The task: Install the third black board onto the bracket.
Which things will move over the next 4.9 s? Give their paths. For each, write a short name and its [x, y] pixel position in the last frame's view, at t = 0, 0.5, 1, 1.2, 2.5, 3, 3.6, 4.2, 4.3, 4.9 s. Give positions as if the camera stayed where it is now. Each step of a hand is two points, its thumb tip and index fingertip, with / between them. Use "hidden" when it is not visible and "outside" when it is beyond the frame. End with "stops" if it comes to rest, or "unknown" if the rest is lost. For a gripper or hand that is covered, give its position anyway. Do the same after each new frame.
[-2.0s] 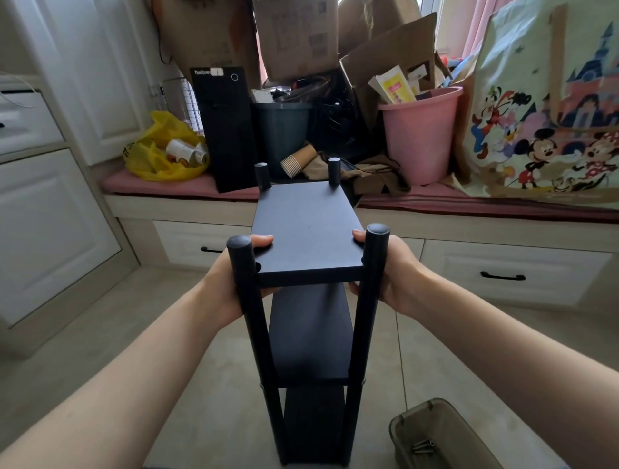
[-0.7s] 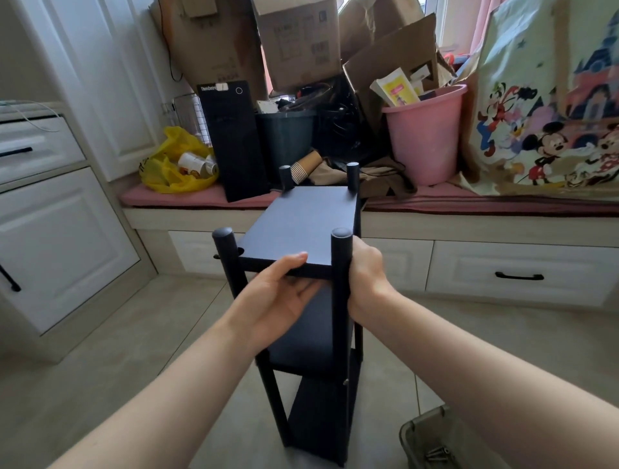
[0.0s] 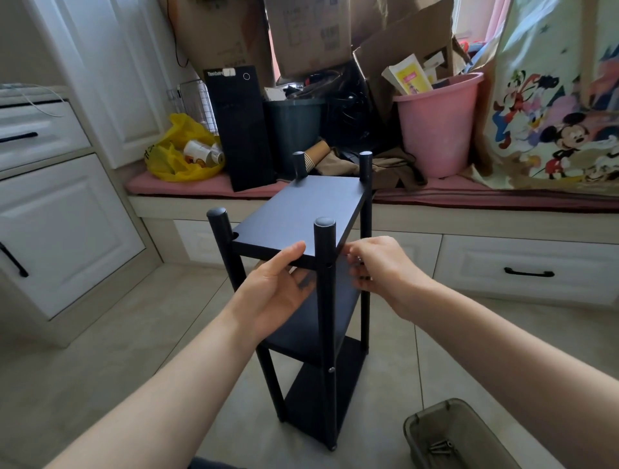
silver screw: [359, 259] [361, 276] [351, 255] [353, 251] [337, 269] stops
left hand: [309, 243]/[319, 246] [307, 245]/[316, 240] [307, 243]/[321, 241] [309, 242]/[321, 239] [307, 238]/[321, 236] [307, 239]/[322, 236] [308, 240]/[322, 238] [308, 239]/[323, 234] [308, 238]/[323, 236] [308, 237]/[321, 232]
right hand: [355, 255]/[337, 256] [377, 276]/[360, 276] [358, 268]/[352, 248] [361, 262]/[350, 247] [332, 274]/[340, 275] [338, 273]/[343, 273] [335, 277]/[339, 278] [340, 277]/[343, 281] [338, 277]/[345, 281] [342, 277]/[347, 277]

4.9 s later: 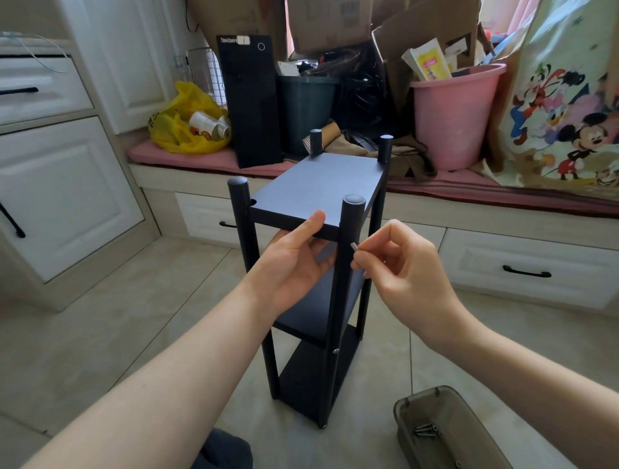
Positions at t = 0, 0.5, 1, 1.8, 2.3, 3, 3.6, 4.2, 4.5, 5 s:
black shelf rack frame: [313, 305] [315, 304] [315, 305] [315, 306] [314, 306] [322, 313] stops
silver screw: [354, 247] [355, 244] [354, 244] [355, 243] [354, 244] [372, 248] [375, 251] [375, 248] [375, 249] [371, 246]
left hand: [324, 213]/[335, 210] [324, 214]/[336, 214] [323, 215]/[336, 210] [324, 212]/[336, 210] [324, 213]/[333, 210] [337, 221]/[348, 215] [339, 219]/[348, 214] [338, 219]/[349, 214] [340, 224]/[351, 221] [339, 224]/[351, 224]
right hand: [356, 256]/[362, 255] [359, 243]/[363, 248] [356, 251]/[361, 254] [355, 247]/[364, 251] [355, 245]/[361, 248] [375, 249]/[392, 269] [371, 250]/[390, 264] [376, 247]/[376, 280] [372, 251]/[384, 263] [368, 243]/[365, 284]

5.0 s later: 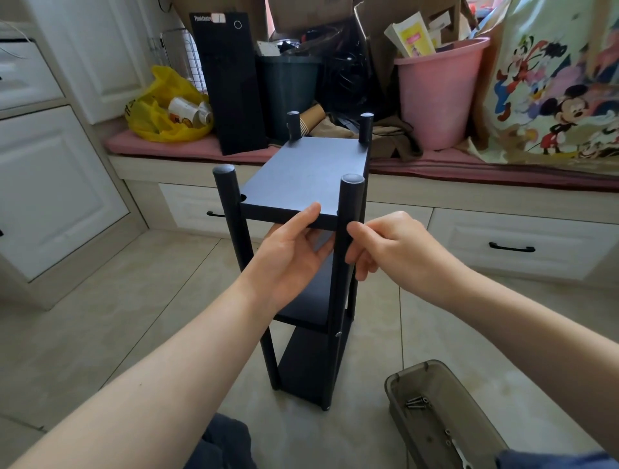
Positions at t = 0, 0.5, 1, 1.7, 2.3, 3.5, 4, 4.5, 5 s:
black shelf rack frame: [309, 294] [310, 294] [309, 293] [320, 290] [333, 285] [350, 269] [347, 269] [343, 269] [329, 288]
black shelf board: [304, 173] [305, 174] [302, 173] [311, 174] [321, 180] [327, 189] [326, 186] [325, 184] [316, 173]
translucent plastic parts box: [441, 418] [441, 418] [441, 418] [441, 418] [441, 418] [407, 397] [404, 388] [398, 373] [398, 373]
left hand: [319, 204]/[332, 204] [318, 207]/[334, 203] [319, 204]/[334, 208] [321, 205]/[335, 204] [320, 207]/[324, 213] [327, 210]/[328, 216] unknown
right hand: [349, 221]/[348, 263] [343, 226]/[336, 248] [342, 226]/[342, 244] [382, 274]/[380, 285] [409, 401]/[411, 407] [388, 403]/[385, 389] unknown

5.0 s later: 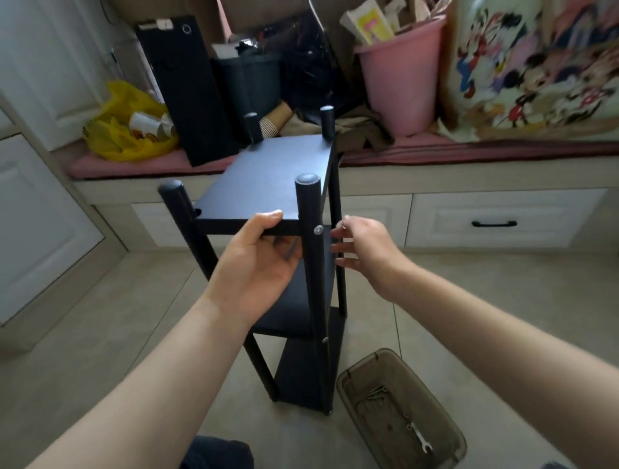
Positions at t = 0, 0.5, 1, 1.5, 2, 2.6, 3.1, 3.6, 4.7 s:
black shelf rack frame: [298, 300] [286, 294] [285, 297] [282, 289] [282, 293] [277, 295] [272, 293] [221, 272] [198, 306]
black shelf board: [268, 179] [262, 175] [261, 177] [267, 174] [263, 170] [258, 170] [253, 171] [176, 166] [115, 287]
small metal nut: [342, 223] [321, 164] [319, 165] [318, 165] [322, 164] [317, 167] [312, 171] [233, 156] [135, 279]
left hand: [286, 212]/[288, 214] [288, 213]/[296, 210] [287, 210]/[294, 203] [254, 187]/[229, 237] [336, 232]/[325, 178] [323, 225]/[317, 184] [313, 226]/[316, 179] [208, 202]/[221, 166] [126, 323]/[121, 301]
right hand: [343, 217]/[335, 231] [317, 161]/[312, 173] [317, 162]/[312, 175] [316, 165]/[312, 177] [318, 163]/[317, 177] [314, 167]/[311, 181] [307, 170]/[305, 183] [227, 163]/[228, 164] [129, 281]/[124, 287]

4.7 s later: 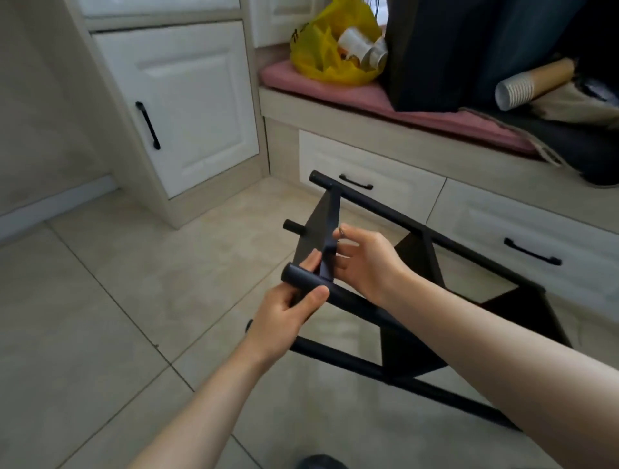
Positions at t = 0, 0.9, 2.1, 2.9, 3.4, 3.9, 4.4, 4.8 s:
black shelf rack frame: [416, 309] [440, 331] [446, 339] [449, 341] [450, 343] [448, 341] stops
black shelf board: [321, 232] [350, 320] [356, 329] stops
silver screw: hidden [349, 389] [355, 408] [357, 411] stops
small metal nut: [340, 231] [363, 328] [371, 349] [369, 370] [362, 394] hidden hidden hidden
left hand: [328, 287]/[322, 252] [347, 398]/[342, 357] [354, 413]/[349, 353] [363, 408]/[361, 364] stops
right hand: [334, 230]/[325, 235] [359, 327]/[356, 337] [366, 345]/[367, 356] [371, 366]/[367, 371] [355, 387]/[358, 389] [355, 389]/[355, 388] [355, 394]/[351, 396] [356, 394]/[352, 400]

